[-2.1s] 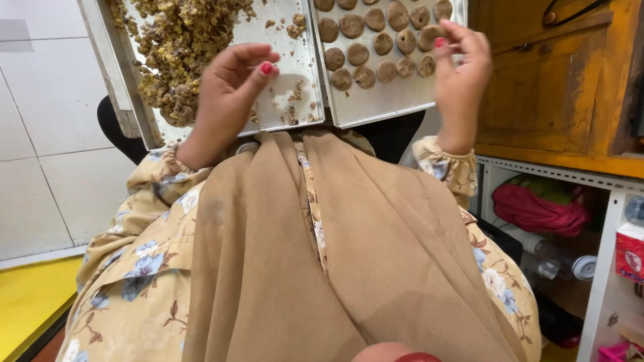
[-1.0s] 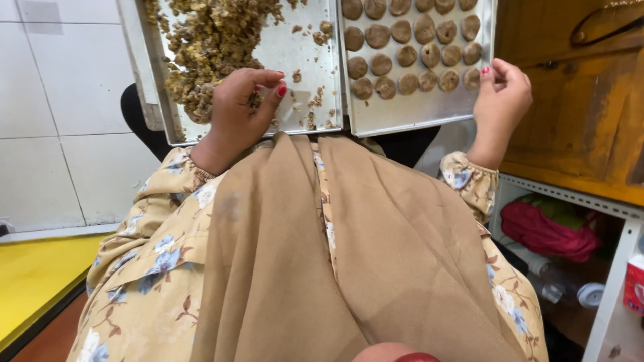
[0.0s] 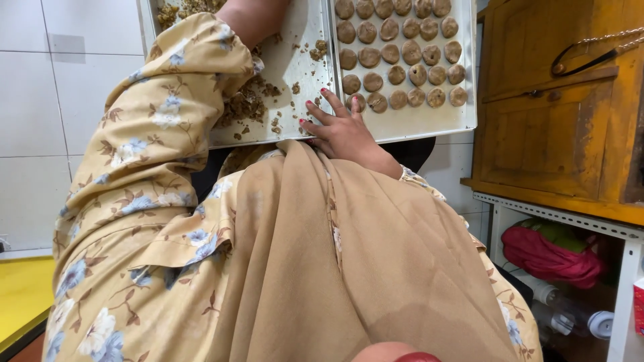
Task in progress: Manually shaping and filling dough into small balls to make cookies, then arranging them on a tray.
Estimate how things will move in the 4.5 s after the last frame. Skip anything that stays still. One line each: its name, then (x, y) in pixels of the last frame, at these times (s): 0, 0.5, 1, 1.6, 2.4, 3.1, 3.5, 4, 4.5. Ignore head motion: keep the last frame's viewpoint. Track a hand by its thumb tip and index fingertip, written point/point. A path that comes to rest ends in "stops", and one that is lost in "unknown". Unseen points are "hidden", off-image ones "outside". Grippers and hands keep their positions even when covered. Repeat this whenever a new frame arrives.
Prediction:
heap of crumbly dough: (241, 96) (241, 96) (241, 96) (241, 96) (205, 66) (201, 64) (198, 65) (188, 72) (188, 72)
right hand: (313, 139)/(303, 127) (312, 141)/(302, 125) (309, 146)/(300, 129) (284, 3)/(282, 6) (209, 6)/outside (235, 12)/(243, 24) (249, 35)/(250, 9) (268, 84)/(265, 53) (308, 86)/(295, 59)

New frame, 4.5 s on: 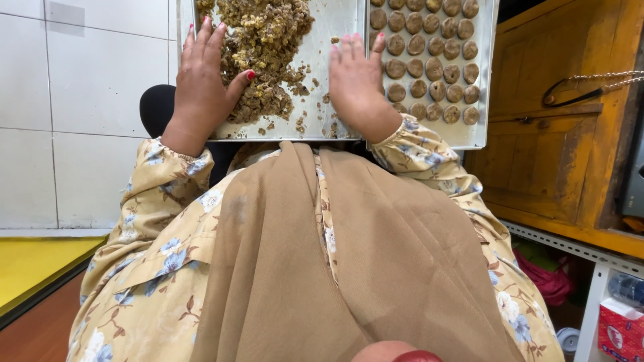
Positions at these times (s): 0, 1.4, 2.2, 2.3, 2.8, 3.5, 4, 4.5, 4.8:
small brown dough piece: hidden hidden hidden hidden (307, 97) (311, 85) (331, 75) stops
left hand: (251, 73)/(222, 27) (252, 75)/(221, 28) (251, 75)/(223, 29) (251, 75)/(222, 29) (249, 75)/(224, 30) (249, 74)/(222, 32) (250, 69)/(226, 33) (251, 69)/(234, 38) (258, 72)/(246, 44)
right hand: (344, 82)/(332, 54) (337, 113)/(321, 115) (280, 110)/(284, 91) (275, 115)/(287, 97) (302, 118)/(299, 116) (314, 85)/(315, 82) (340, 63)/(323, 72) (337, 52)/(328, 54) (338, 54)/(321, 59)

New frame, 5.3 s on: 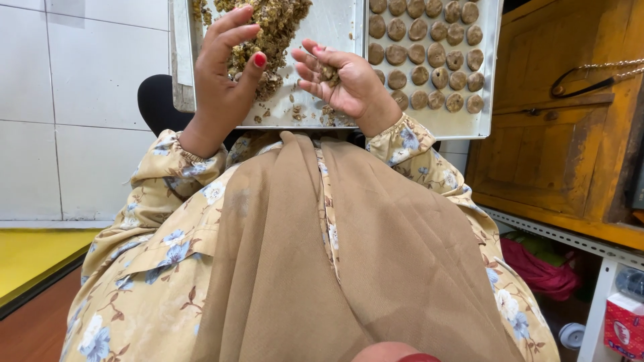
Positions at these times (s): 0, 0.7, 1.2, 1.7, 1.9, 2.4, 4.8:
small brown dough piece: (329, 73) hidden hidden hidden hidden (312, 75) (322, 66)
left hand: (262, 54)/(259, 28) (260, 6)/(286, 4) (247, 49)/(275, 2) (254, 31)/outside (243, 30)/outside (261, 28)/outside (326, 45)/(332, 14)
right hand: (318, 52)/(306, 45) (283, 74)/(275, 34) (286, 32)/outside unknown

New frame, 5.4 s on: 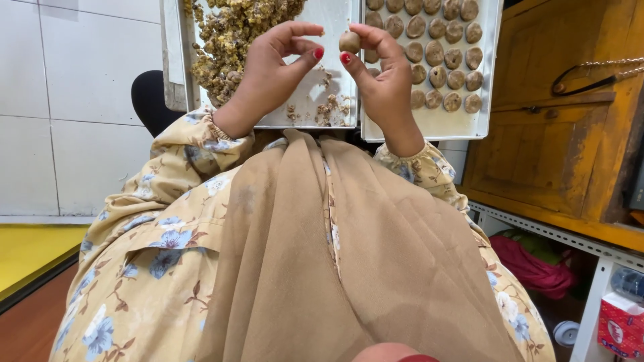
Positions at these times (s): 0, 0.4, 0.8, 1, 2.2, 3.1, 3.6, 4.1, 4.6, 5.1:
small brown dough piece: (349, 42) (336, 50) (342, 62) (342, 66) (346, 75) (334, 86) (330, 107) (331, 111) (332, 117) (328, 118)
left hand: (323, 52)/(323, 35) (337, 60)/(343, 39) (341, 70)/(346, 53) (338, 69)/(345, 57) (343, 75)/(349, 69) (327, 96)/(335, 82) (325, 116)/(328, 95) (327, 119)/(327, 103) (328, 123)/(334, 103) (323, 111)/(326, 107)
right hand: (343, 54)/(354, 26) (335, 70)/(343, 38) (341, 75)/(345, 49) (348, 73)/(345, 48) (353, 77)/(354, 61) (342, 101)/(346, 91) (336, 119)/(343, 94) (340, 122)/(346, 98) (336, 128)/(339, 101) (333, 125)/(341, 94)

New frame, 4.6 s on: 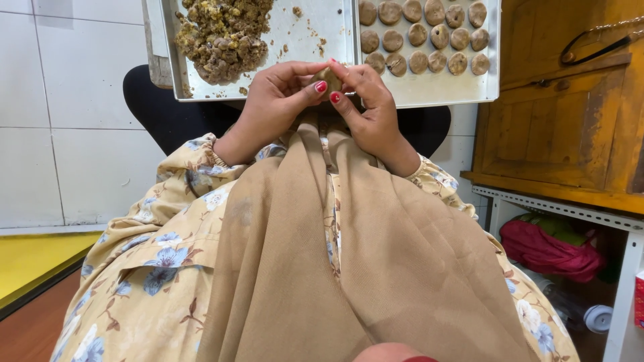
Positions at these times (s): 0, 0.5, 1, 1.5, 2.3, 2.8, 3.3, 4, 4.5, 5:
small brown dough piece: (328, 81) (324, 82) (330, 69) (333, 72) (329, 77) (334, 83) (337, 84) (357, 73) (377, 92) (375, 94)
left hand: (325, 88)/(330, 66) (318, 73)/(321, 70) (321, 67)/(325, 54) (319, 73)/(320, 44) (323, 82)/(322, 57) (322, 84)/(325, 72) (322, 90)/(326, 72) (321, 86)/(325, 63) (281, 56)/(280, 44) (272, 52)/(273, 43)
right hand: (334, 93)/(335, 61) (330, 90)/(337, 53) (333, 82)/(337, 53) (333, 86)/(341, 59) (322, 96)/(335, 62) (325, 101)/(339, 65) (346, 85)/(339, 66) (352, 84)/(362, 57) (384, 95)/(382, 80) (383, 96)/(385, 87)

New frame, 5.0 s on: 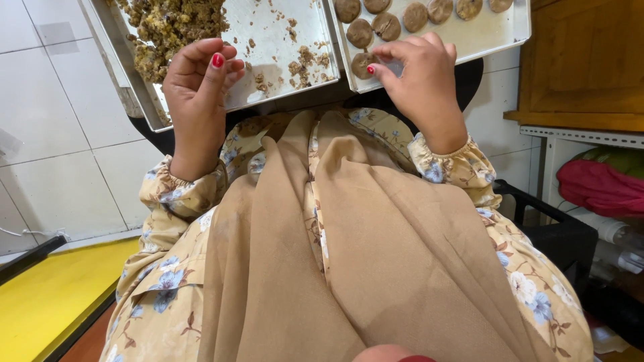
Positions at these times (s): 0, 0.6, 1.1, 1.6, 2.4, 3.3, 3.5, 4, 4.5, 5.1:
left hand: (220, 58)/(221, 45) (186, 53)/(186, 45) (148, 45)/(146, 37) (135, 45)/(137, 39) (131, 39)/(136, 35) (139, 44)/(141, 35) stops
right hand: (373, 66)/(373, 55) (295, 79)/(302, 51) (332, 67)/(336, 80) (263, 44)/(270, 61) (225, 13)/(231, 13) (269, 15)/(270, 21) (264, 1)/(264, 12) (253, 48)/(245, 50) (294, 35)/(293, 47) (265, 47)/(278, 50)

